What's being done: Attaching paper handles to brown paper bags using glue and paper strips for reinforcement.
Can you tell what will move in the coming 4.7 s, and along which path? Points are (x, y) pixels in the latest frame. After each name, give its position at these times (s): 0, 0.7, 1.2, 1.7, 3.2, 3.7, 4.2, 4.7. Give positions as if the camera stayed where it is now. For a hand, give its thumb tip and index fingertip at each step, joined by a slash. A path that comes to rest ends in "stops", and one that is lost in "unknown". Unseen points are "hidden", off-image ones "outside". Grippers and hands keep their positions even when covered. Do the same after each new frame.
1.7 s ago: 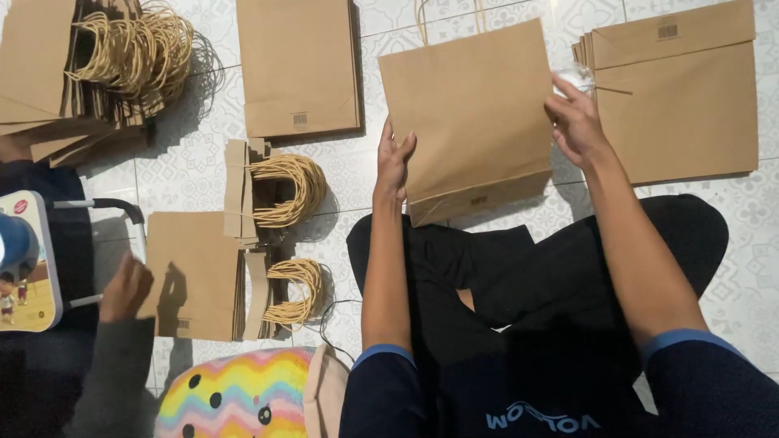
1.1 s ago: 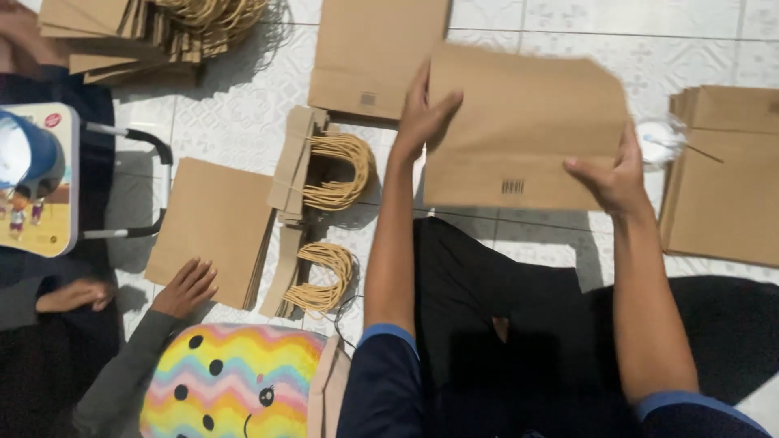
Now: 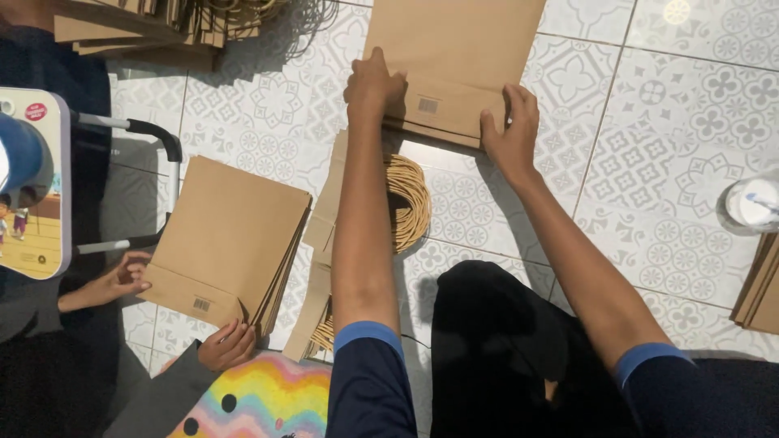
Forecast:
brown paper bag with handles: (453, 55) (464, 36) stops
brown paper bag without handles: (766, 290) (766, 290) (766, 290) outside outside outside (660, 137) (624, 137)
left hand: (403, 77)/(383, 63) (414, 86)/(397, 70) (578, 159)/(565, 125) (742, 290)/(741, 263) outside (745, 203)/(749, 174) (577, 182)/(565, 154) (554, 217)/(543, 182)
right hand: (489, 114)/(505, 86) (490, 141)/(502, 114) (563, 213)/(574, 185) outside outside outside (713, 233)/(736, 211) (652, 244)/(670, 230)

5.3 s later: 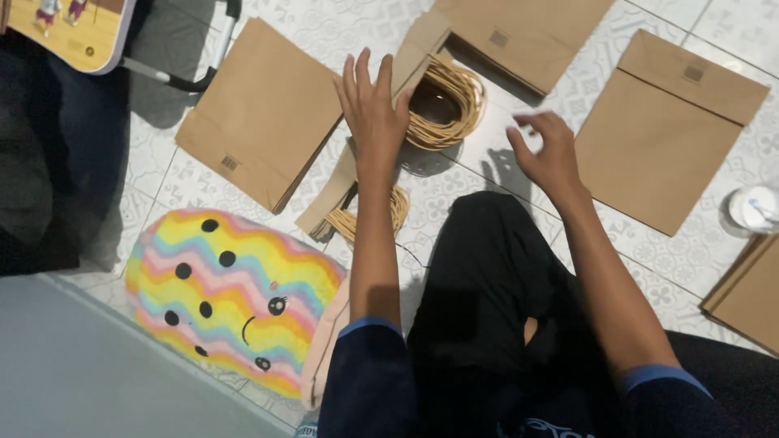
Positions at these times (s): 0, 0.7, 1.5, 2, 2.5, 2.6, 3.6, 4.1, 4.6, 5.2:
twisted paper handle with strip: hidden hidden outside (682, 157) (679, 184) (666, 193) (643, 183) (662, 196) (673, 207) (667, 203)
twisted paper handle with strip: hidden hidden outside (696, 148) (721, 147) stops
thin glue applicator stick: (767, 214) (767, 214) (767, 214) (767, 214) (767, 214) (767, 214) outside outside (709, 205) (707, 203)
left hand: (408, 93)/(392, 61) (402, 116)/(393, 86) (664, 135)/(652, 113) (646, 175)/(631, 163) (663, 162)/(651, 162) (671, 155)/(649, 170) (628, 156)/(638, 171) (641, 171)/(646, 183) (658, 185)/(669, 193) (648, 179)/(664, 185)
right hand: (513, 134)/(517, 123) (450, 81)/(451, 79) outside (699, 180)/(705, 176) (696, 202)/(701, 198) (682, 218)/(687, 208) outside outside outside outside

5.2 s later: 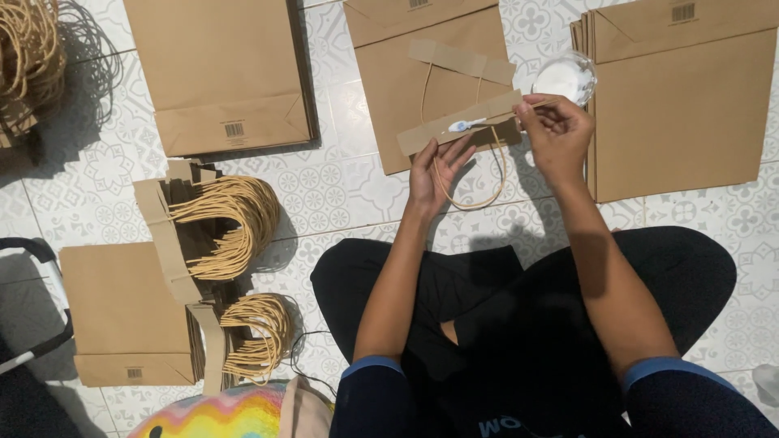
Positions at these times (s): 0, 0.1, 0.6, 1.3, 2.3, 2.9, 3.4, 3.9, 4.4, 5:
thin glue applicator stick: (500, 116) (517, 109) (496, 116) (485, 117) (486, 115) (487, 118) (502, 108) (493, 113) (514, 104) (535, 95)
left hand: (434, 139)/(449, 136) (431, 139)/(446, 135) (436, 141)/(448, 141) (425, 138)/(439, 144) (430, 138)/(446, 142) (426, 140)/(441, 145) (419, 139)/(434, 146) (418, 140)/(433, 147) (419, 142)/(434, 147) (417, 143)/(443, 124)
right hand: (522, 103)/(528, 97) (535, 97)/(543, 92) (507, 109)/(513, 102) (499, 107)/(506, 101) (504, 107)/(512, 100) (500, 111)/(506, 104) (515, 100)/(522, 95) (503, 105)/(510, 98) (522, 98)/(529, 92) (552, 90)/(559, 81)

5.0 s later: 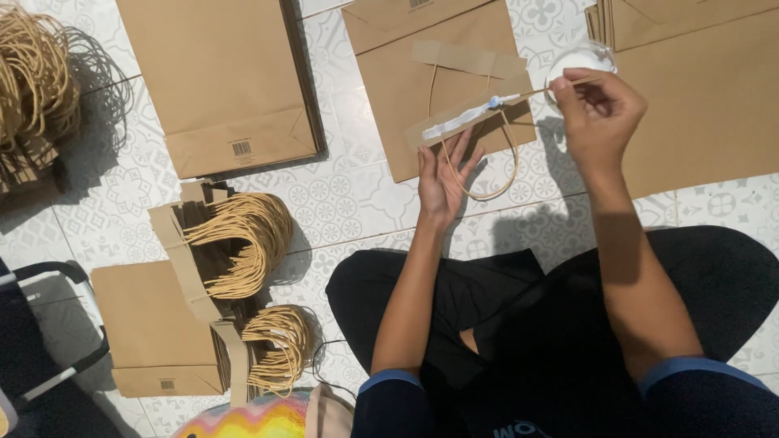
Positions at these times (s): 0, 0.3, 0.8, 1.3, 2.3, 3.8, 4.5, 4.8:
thin glue applicator stick: (539, 90) (494, 117) (535, 94) (549, 84) (544, 92) (533, 91) (551, 84) (530, 93)
left hand: (422, 145)/(448, 124) (424, 146)/(436, 145) (421, 148)/(448, 125) (413, 149)/(441, 123) (414, 151)/(433, 129) stops
right hand: (557, 84)/(565, 74) (505, 106)/(515, 99) (552, 88)/(560, 76) (570, 76)/(580, 67) (552, 85)/(561, 83) (550, 84)/(559, 77) (564, 76)/(572, 73) (555, 79)/(563, 79)

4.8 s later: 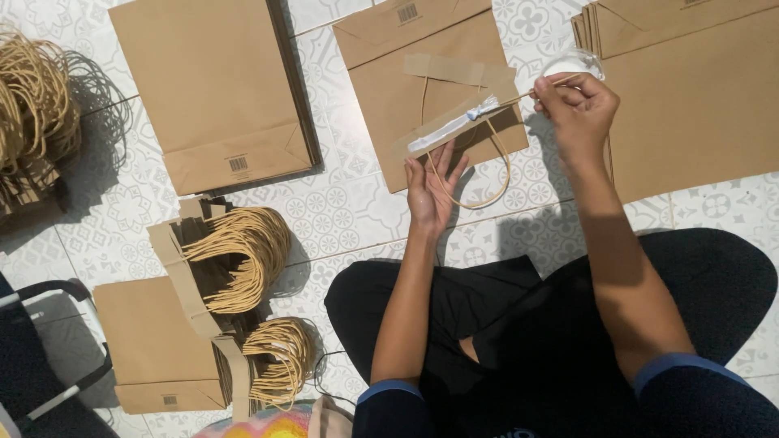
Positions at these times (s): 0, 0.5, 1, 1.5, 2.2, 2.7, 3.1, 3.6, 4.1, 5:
thin glue applicator stick: (519, 99) (517, 97) (530, 91) (538, 88) (514, 108) (508, 113) (534, 93) stops
left hand: (408, 158)/(424, 137) (407, 157)/(424, 137) (407, 158)/(422, 137) (407, 158)/(421, 137) (406, 157)/(421, 154) (415, 157)/(431, 158) (411, 159)/(426, 137) (412, 159)/(426, 137) (413, 159)/(427, 137) (419, 159)/(435, 147)
right hand: (542, 84)/(550, 83) (537, 86)/(544, 84) (552, 76)/(561, 78) (547, 81)/(554, 79) (505, 104)/(514, 101) (509, 102)/(520, 100) (543, 85)/(551, 83) (530, 93)/(537, 90) (525, 94)/(530, 90) (537, 88)/(548, 85)

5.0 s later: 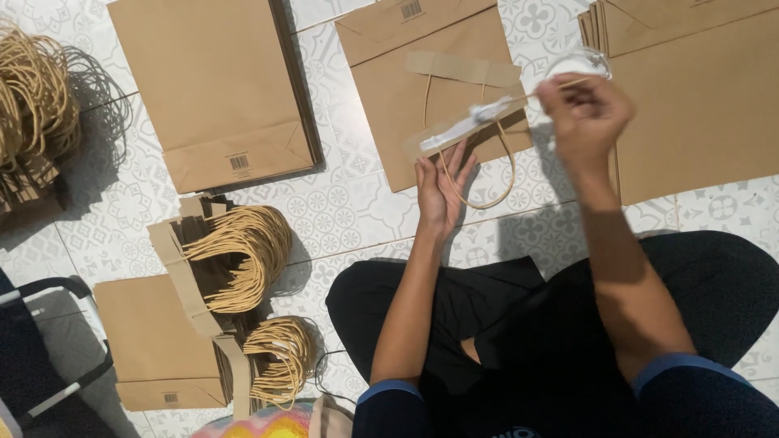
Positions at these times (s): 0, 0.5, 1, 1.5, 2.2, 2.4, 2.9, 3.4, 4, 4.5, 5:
brown paper bag without handles: (432, 86) (432, 86) (432, 86) (432, 86) (432, 86) (432, 86) (436, 80) (426, 81) (437, 95) (423, 79) (419, 70)
twisted paper handle with strip: (470, 144) (466, 144) (466, 145) (465, 144) (462, 136) (529, 91) (545, 112) (550, 142) (573, 147) (510, 135) (471, 184)
thin glue applicator stick: (536, 95) (525, 101) (517, 106) (614, 62) (625, 94) stops
left hand: (420, 157)/(437, 145) (417, 158)/(433, 137) (415, 158)/(430, 148) (412, 159)/(427, 136) (399, 152)/(413, 138) (426, 168)/(413, 132) (415, 185)/(412, 142) (421, 176)/(415, 142) (408, 162)/(408, 130) (416, 141)/(398, 116) (409, 137)/(389, 111)
right hand: (542, 86)/(553, 82) (524, 95)/(530, 87) (513, 99)/(521, 95) (633, 49)/(643, 48) (488, 124)/(472, 129) (535, 95)/(519, 93) (496, 123)/(490, 118) (493, 170)/(492, 168) (518, 171)/(515, 163) (489, 177)/(485, 166) (457, 216)/(457, 214)

